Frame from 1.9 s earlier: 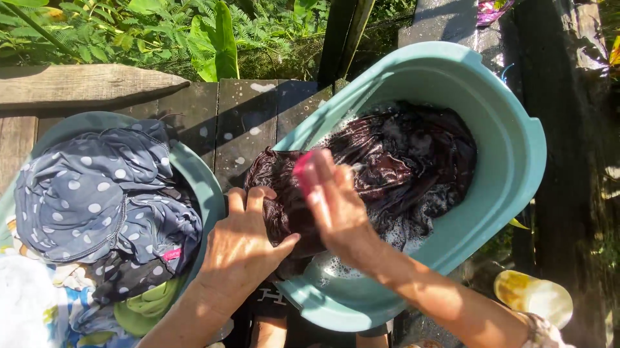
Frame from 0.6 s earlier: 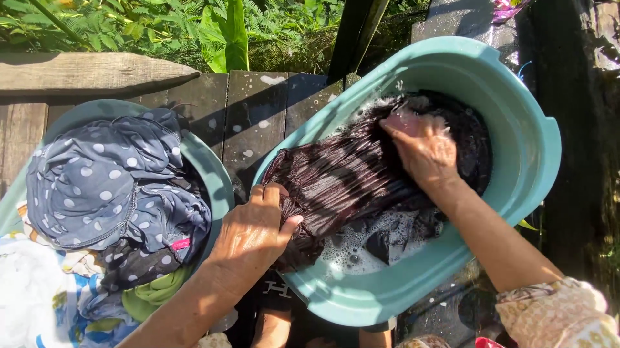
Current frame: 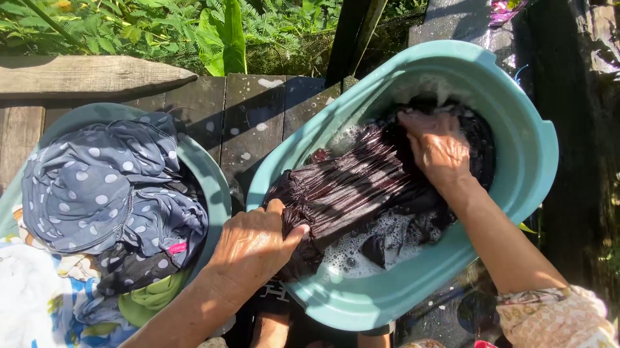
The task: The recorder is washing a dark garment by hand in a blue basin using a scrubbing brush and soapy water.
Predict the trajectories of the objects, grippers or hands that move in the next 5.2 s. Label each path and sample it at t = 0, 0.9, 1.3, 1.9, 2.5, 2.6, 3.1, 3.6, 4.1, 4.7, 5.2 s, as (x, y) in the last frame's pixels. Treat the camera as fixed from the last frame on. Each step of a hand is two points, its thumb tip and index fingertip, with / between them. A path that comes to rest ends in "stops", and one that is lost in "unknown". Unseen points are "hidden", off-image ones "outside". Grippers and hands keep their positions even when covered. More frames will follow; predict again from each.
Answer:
dark maroon garment: (373, 179) (364, 193) (391, 172) (398, 158) (385, 187) (387, 187) (371, 189) (361, 185) (312, 171) (378, 179) (364, 182)
pink scrubbing brush: (418, 124) (356, 155) (314, 183) (343, 172) (443, 138) (453, 133) (449, 131) (449, 141) (396, 174) (573, 76) (408, 125)
left hand: (298, 237)/(283, 224) (300, 237)/(277, 217) (302, 234)/(280, 212) (305, 235)/(283, 213) (361, 188)/(338, 157) (356, 196)/(341, 172) (355, 216)/(332, 205) (338, 212)/(345, 197) (305, 184)/(336, 164) (308, 224)/(308, 196) (287, 207)/(329, 167)
right hand: (410, 137)/(400, 114) (356, 173)/(339, 156) (316, 208)/(297, 188) (341, 190)/(324, 176) (443, 124)/(450, 114) (456, 117)/(449, 109) (455, 116)/(437, 115) (463, 125)/(438, 138) (401, 166)/(395, 157) (580, 86)/(582, 67) (409, 136)/(411, 106)

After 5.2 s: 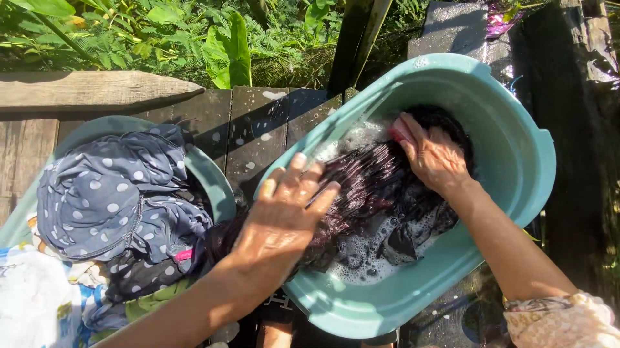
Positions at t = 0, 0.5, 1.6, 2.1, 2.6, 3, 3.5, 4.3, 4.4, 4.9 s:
dark maroon garment: (358, 189) (350, 200) (342, 194) (337, 195) (338, 201) (362, 186) (368, 183) (349, 192) stops
pink scrubbing brush: (403, 132) (397, 126) (400, 134) (390, 148) (382, 159) (315, 211) (310, 201) (417, 127) (403, 133) (415, 130)
left hand: (284, 214)/(324, 174) (288, 250)/(325, 234) (283, 258)/(283, 252) (284, 258)/(290, 254) (285, 268)/(292, 263) (292, 266)/(298, 256) (290, 262)/(297, 256) (287, 260)/(296, 250) stops
right hand: (404, 143)/(405, 114) (399, 134)/(400, 105) (398, 153)/(382, 130) (390, 161)/(376, 147) (383, 175)/(366, 159) (324, 227)/(306, 202) (314, 226)/(294, 205) (405, 145)/(393, 121) (393, 149)/(386, 120) (408, 149)/(401, 124)

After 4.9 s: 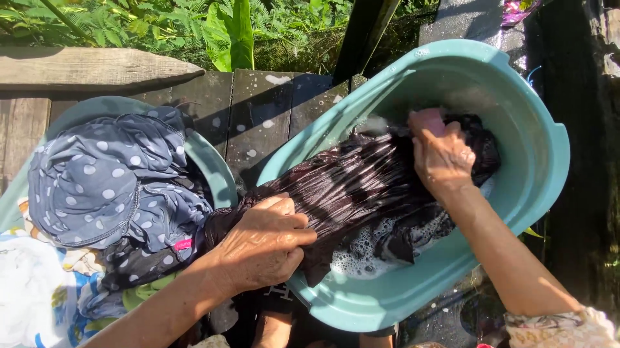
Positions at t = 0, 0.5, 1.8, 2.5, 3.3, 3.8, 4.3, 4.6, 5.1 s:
dark maroon garment: (354, 189) (357, 189) (369, 183) (381, 187) (318, 199) (339, 179) (468, 224) (446, 187) (423, 166)
pink scrubbing brush: (427, 124) (433, 126) (427, 134) (441, 150) (370, 151) (365, 157) (359, 165) (355, 171) (343, 167)
left hand: (296, 252)/(304, 243) (291, 253)/(302, 243) (326, 157)/(344, 160) (371, 183)/(359, 184) (303, 222)/(311, 188) (319, 208)/(315, 153) (358, 223)/(364, 198) (345, 207)/(334, 179) (315, 197)/(310, 194)
right hand: (418, 143)/(412, 116) (418, 141)/(412, 112) (421, 142)/(439, 141) (437, 145)/(438, 144) (372, 159)/(376, 127) unknown

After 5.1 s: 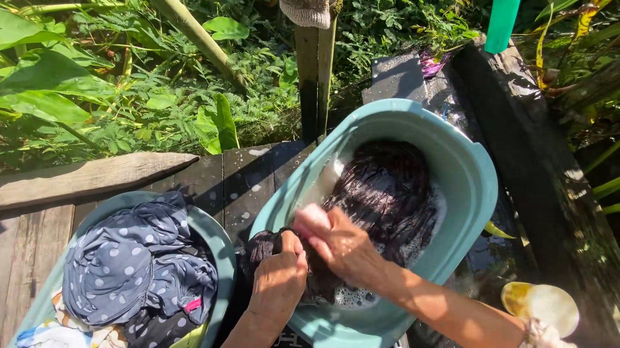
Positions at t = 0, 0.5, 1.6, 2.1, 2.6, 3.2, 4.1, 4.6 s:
dark maroon garment: (373, 208) (374, 209) (359, 211) (365, 209) (369, 207) (353, 226) (346, 219) (333, 221)
pink scrubbing brush: (312, 221) (316, 217) (315, 238) (307, 231) (312, 225) (395, 183) (423, 164) (367, 209)
left hand: (292, 251)/(287, 250) (296, 261)/(291, 246) (305, 261)/(301, 247) (304, 261)/(301, 249) (306, 260)/(303, 255) (347, 292)/(345, 283) (321, 182)/(326, 165) (327, 190)/(324, 168)
right hand: (326, 225)/(316, 202) (324, 223)/(313, 203) (327, 237)/(315, 212) (317, 241)/(300, 224) (328, 230)/(315, 208) (395, 170)/(410, 162) (443, 148)/(417, 151) (368, 201)/(361, 198)

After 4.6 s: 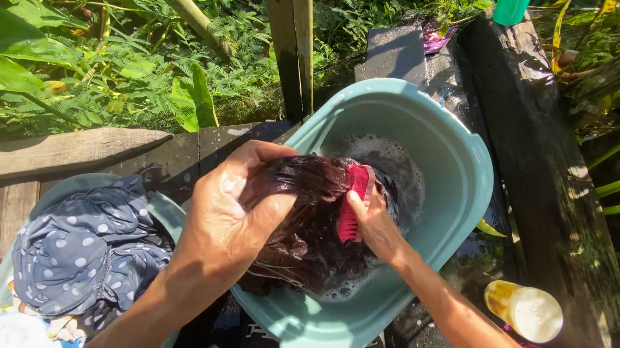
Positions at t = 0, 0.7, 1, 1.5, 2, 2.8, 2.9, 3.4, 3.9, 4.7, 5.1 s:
dark maroon garment: (310, 217) (317, 182) (308, 210) (282, 218) (301, 214) (347, 212) (349, 206) (346, 204) (334, 212) (335, 196) (319, 214)
pink scrubbing brush: (355, 201) (529, 88) (386, 203) (320, 191) (479, 132) (339, 174) (351, 166) (369, 148) (445, 98) (259, 225) hidden
left hand: (289, 192)/(289, 162) (192, 198)/(189, 176) (248, 226)/(235, 211) (220, 204)/(238, 197) (209, 245)/(215, 213) (313, 212)/(314, 200) (310, 195)/(307, 192) (312, 209)/(300, 195) (279, 265)/(270, 224) (261, 264)/(233, 218) (257, 268)/(250, 248)
right hand: (356, 193)/(349, 188) (524, 95)/(497, 93) (375, 189)/(374, 197) (316, 207)/(318, 181) (463, 135)/(450, 128) (342, 181)/(354, 165) (344, 166)/(353, 155) (377, 159)/(371, 143) (422, 112)/(467, 82) (280, 236)/(269, 210) (348, 176)/(340, 156)

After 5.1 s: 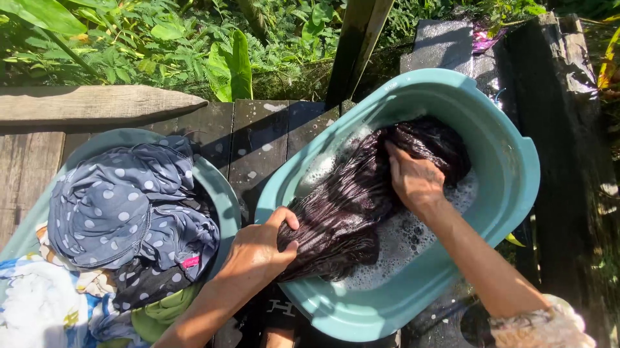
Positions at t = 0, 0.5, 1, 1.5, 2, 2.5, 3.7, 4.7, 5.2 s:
dark maroon garment: (363, 198) (362, 193) (358, 195) (363, 196) (368, 199) (385, 170) (387, 180) (396, 183) (378, 197)
pink scrubbing brush: hidden hidden hidden (408, 136) (412, 145) (575, 106) (309, 205) (341, 183) (438, 151)
left hand: (296, 245)/(290, 224) (293, 242)/(283, 226) (291, 242)/(281, 227) (294, 244)/(285, 227) (296, 250)/(289, 230) (284, 182)/(297, 160) (307, 276)/(300, 259) (315, 281)/(299, 279) (337, 286)/(326, 273)
right hand: (387, 165)/(380, 144) (391, 164)/(376, 144) (402, 176)/(389, 153) (397, 155)/(390, 132) (415, 162)/(409, 147) (599, 112)/(565, 99) (326, 219)/(313, 193) (347, 195)/(337, 171) (430, 144)/(425, 127)

